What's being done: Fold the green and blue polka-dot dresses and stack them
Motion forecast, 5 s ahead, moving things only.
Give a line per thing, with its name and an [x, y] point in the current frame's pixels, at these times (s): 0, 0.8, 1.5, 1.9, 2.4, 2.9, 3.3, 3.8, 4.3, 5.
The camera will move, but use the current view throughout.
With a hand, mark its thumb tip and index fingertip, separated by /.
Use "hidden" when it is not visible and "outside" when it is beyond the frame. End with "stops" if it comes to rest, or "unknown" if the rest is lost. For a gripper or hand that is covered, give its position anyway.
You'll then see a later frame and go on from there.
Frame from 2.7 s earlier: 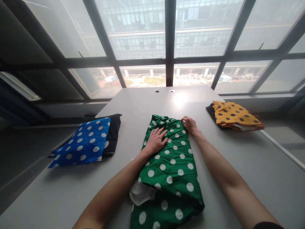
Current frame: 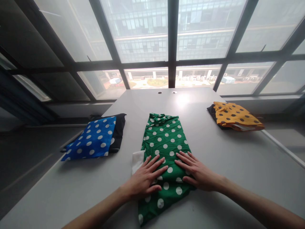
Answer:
green polka-dot dress: [166, 159] [166, 154] [170, 164] [167, 147] [166, 147] [165, 149] [165, 149] [166, 148] [165, 148] [166, 151]
left hand: [163, 189]/[170, 166] [150, 190]/[161, 187] unknown
right hand: [183, 179]/[174, 162] [197, 181]/[181, 178] [204, 182]/[195, 181] [184, 128]/[186, 129] [177, 127]/[176, 121] [168, 135]/[169, 129] [168, 136]/[169, 129] [172, 134]/[173, 128] [190, 141]/[186, 141] [182, 165]/[173, 157]

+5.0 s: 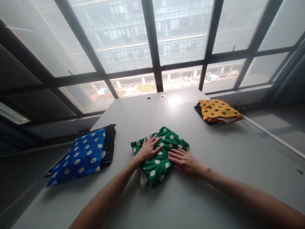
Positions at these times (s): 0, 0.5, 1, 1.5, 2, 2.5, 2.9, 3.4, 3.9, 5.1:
green polka-dot dress: [160, 155] [177, 156] [175, 155] [174, 155] [175, 154] [196, 137] [206, 117] [216, 99] hidden [216, 109]
left hand: [161, 147]/[161, 138] [172, 162]/[171, 149] [183, 187]/[188, 161] [183, 184]/[192, 165] [184, 181]/[194, 165] [180, 176]/[190, 163] [178, 175]/[190, 164] [178, 175]/[189, 166] [178, 173]/[188, 166] [179, 171]/[184, 166]
right hand: [176, 166]/[167, 160] [195, 145]/[191, 140] [191, 151]/[190, 145] [186, 147]/[185, 150] [186, 150]/[184, 142] [204, 133]/[200, 126] [209, 112]/[204, 106] [227, 97]/[224, 101] unknown

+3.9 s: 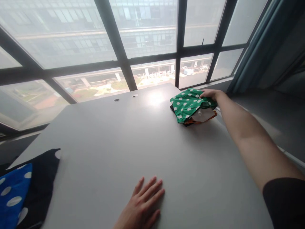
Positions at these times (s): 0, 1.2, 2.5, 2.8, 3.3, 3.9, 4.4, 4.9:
blue polka-dot dress: [12, 194] [12, 194] [12, 194] [12, 194] [6, 207] [127, 152] [137, 150] [139, 151]
left hand: [154, 206]/[165, 191] [155, 202]/[160, 193] [96, 183]/[101, 171] [20, 215]/[10, 205] [9, 216]/[6, 210] [108, 183]/[117, 169] [131, 185]/[140, 173] [122, 172]/[119, 159]

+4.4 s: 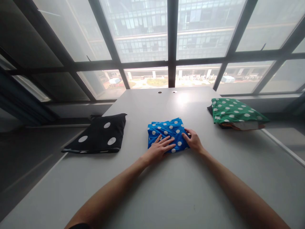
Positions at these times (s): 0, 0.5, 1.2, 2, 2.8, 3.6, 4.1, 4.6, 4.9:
blue polka-dot dress: [167, 135] [168, 138] [172, 142] [178, 129] [172, 126] [171, 122] [171, 115] [173, 142] [173, 143]
left hand: [169, 152]/[177, 146] [163, 141]/[162, 132] [164, 150]/[160, 129] [167, 129]/[165, 126] [149, 127]/[148, 123] [163, 118]/[156, 112] [155, 104]/[152, 101] [141, 170]/[150, 156] [154, 136]/[154, 131]
right hand: [184, 133]/[184, 129] [182, 135]/[183, 126] [181, 135]/[181, 128] [172, 152]/[162, 150] [181, 135]/[180, 129] [181, 118]/[184, 115] [188, 106]/[188, 101] [205, 162]/[200, 159] [192, 141]/[192, 133]

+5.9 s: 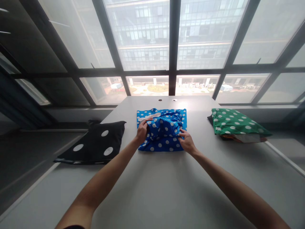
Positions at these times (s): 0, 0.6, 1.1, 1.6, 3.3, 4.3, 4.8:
blue polka-dot dress: [162, 130] [164, 147] [166, 155] [172, 161] [170, 162] [172, 161] [180, 155]
left hand: [149, 123]/[153, 120] [169, 196]/[168, 200] [178, 219]/[185, 211] [166, 138]/[164, 131] [151, 203]/[156, 193] [179, 161]/[176, 157] [128, 155]/[128, 151]
right hand: [178, 137]/[175, 139] [188, 147]/[187, 142] [170, 162]/[170, 159] [188, 179]/[184, 179] [168, 191]/[161, 190] [195, 160]/[198, 162] [227, 153]/[225, 152]

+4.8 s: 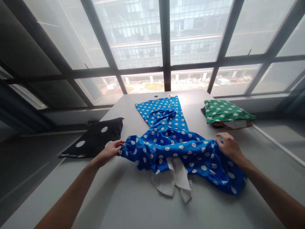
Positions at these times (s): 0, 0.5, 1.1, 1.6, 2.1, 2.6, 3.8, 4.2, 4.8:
blue polka-dot dress: [174, 143] [173, 143] [173, 159] [168, 152] [168, 153] [168, 150] [165, 147] [168, 138] [169, 146]
left hand: [126, 146]/[126, 143] [154, 171]/[164, 169] [165, 133]/[170, 132] [156, 118]/[153, 115] [139, 120]/[136, 120] [164, 120]/[171, 119] [156, 128]/[157, 122] [160, 107]/[160, 104] [151, 159]/[157, 149]
right hand: [216, 139]/[215, 139] [198, 171]/[186, 174] [178, 132]/[175, 133] [175, 121]/[177, 116] [184, 121]/[188, 118] [176, 115]/[177, 111] [175, 128]/[177, 121] [169, 109]/[170, 106] [186, 157]/[182, 144]

